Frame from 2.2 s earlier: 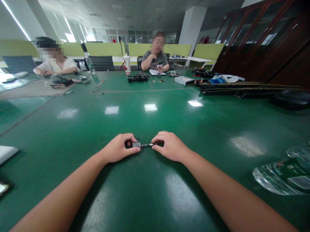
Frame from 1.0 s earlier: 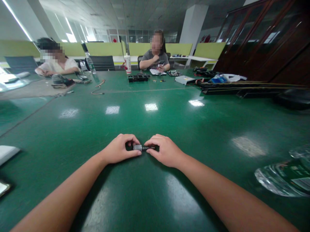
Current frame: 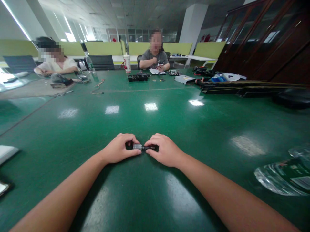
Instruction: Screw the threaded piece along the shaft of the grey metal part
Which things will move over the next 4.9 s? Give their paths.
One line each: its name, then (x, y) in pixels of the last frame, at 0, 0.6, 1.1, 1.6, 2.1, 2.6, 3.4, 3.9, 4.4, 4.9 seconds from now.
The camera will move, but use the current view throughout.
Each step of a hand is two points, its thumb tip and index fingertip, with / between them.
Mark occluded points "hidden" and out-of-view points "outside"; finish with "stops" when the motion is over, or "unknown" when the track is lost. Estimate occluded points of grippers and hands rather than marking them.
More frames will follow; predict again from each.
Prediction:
black threaded piece: (151, 148) (152, 147) (152, 147) (153, 147) (154, 146) (162, 140) (151, 146) stops
right hand: (147, 151)/(144, 149) (148, 151)/(146, 148) (149, 150)/(147, 149) (150, 150)/(148, 148) (152, 148)/(150, 148) (158, 144)/(156, 143) (146, 151)/(144, 148) (146, 152)/(143, 149) (148, 152)/(146, 149) (148, 151)/(147, 149)

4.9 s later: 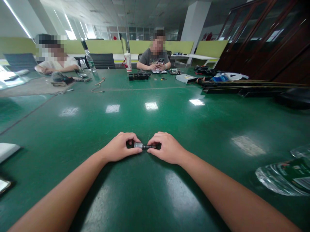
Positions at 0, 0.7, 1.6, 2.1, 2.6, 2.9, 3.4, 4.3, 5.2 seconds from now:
black threaded piece: (153, 146) (156, 145) (161, 142) (153, 146) (152, 148) (152, 147) (153, 147) (157, 146) (163, 142)
right hand: (149, 150)/(148, 148) (152, 149)/(151, 148) (156, 147)/(155, 146) (150, 150)/(146, 148) (148, 152)/(144, 148) (147, 151)/(144, 148) (148, 151)/(146, 148) (152, 150)/(153, 148) (158, 147)/(158, 146)

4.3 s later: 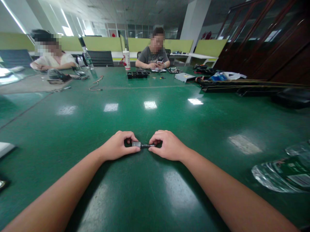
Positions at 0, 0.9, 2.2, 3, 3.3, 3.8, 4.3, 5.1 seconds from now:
black threaded piece: (155, 145) (161, 141) (155, 142) (152, 144) (150, 146) (150, 146) (151, 146) (154, 144)
right hand: (150, 149)/(151, 147) (156, 146)/(156, 145) (151, 146)/(149, 144) (148, 147)/(145, 145) (146, 149)/(143, 147) (145, 150)/(141, 146) (147, 150)/(143, 147) (150, 148)/(149, 146)

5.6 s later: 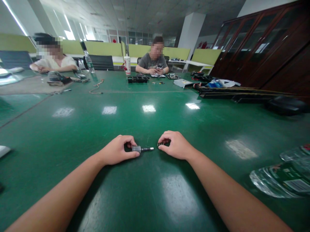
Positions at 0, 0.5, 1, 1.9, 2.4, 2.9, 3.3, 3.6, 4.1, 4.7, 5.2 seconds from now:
black threaded piece: (164, 143) (161, 147) (153, 149) (152, 151) (152, 151) (153, 150) (154, 150) (155, 149) (155, 149) (158, 146) (160, 145)
right hand: (160, 147)/(159, 146) (156, 150)/(155, 149) (150, 152)/(144, 147) (146, 155)/(143, 151) (148, 154)/(145, 152) (148, 155)/(147, 152) (149, 153)/(148, 151) (151, 151)/(149, 149) (151, 151)/(149, 150) (155, 149)/(153, 148) (156, 148)/(155, 147)

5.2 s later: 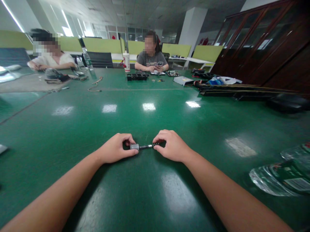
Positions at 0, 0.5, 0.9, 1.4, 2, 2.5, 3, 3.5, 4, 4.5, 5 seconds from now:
black threaded piece: (159, 144) (155, 145) (151, 149) (150, 149) (150, 149) (150, 149) (151, 149) (152, 148) (154, 146) (161, 143) (154, 146)
right hand: (155, 146)/(154, 146) (152, 148)/(149, 146) (148, 151)/(144, 148) (146, 152)/(143, 149) (145, 153)/(143, 150) (145, 153)/(143, 150) (146, 153)/(144, 150) (147, 152)/(146, 150) (149, 150)/(149, 148) (157, 146)/(156, 144) (150, 150)/(145, 145)

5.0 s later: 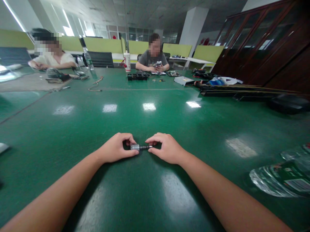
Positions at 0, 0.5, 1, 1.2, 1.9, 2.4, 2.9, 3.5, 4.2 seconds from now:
right hand: (150, 150)/(145, 145) (146, 152)/(143, 149) (145, 153)/(142, 149) (143, 152)/(142, 150) (144, 153)/(142, 150) (145, 152)/(143, 150) (147, 151)/(145, 151) (150, 148)/(148, 146) (154, 145)/(152, 144)

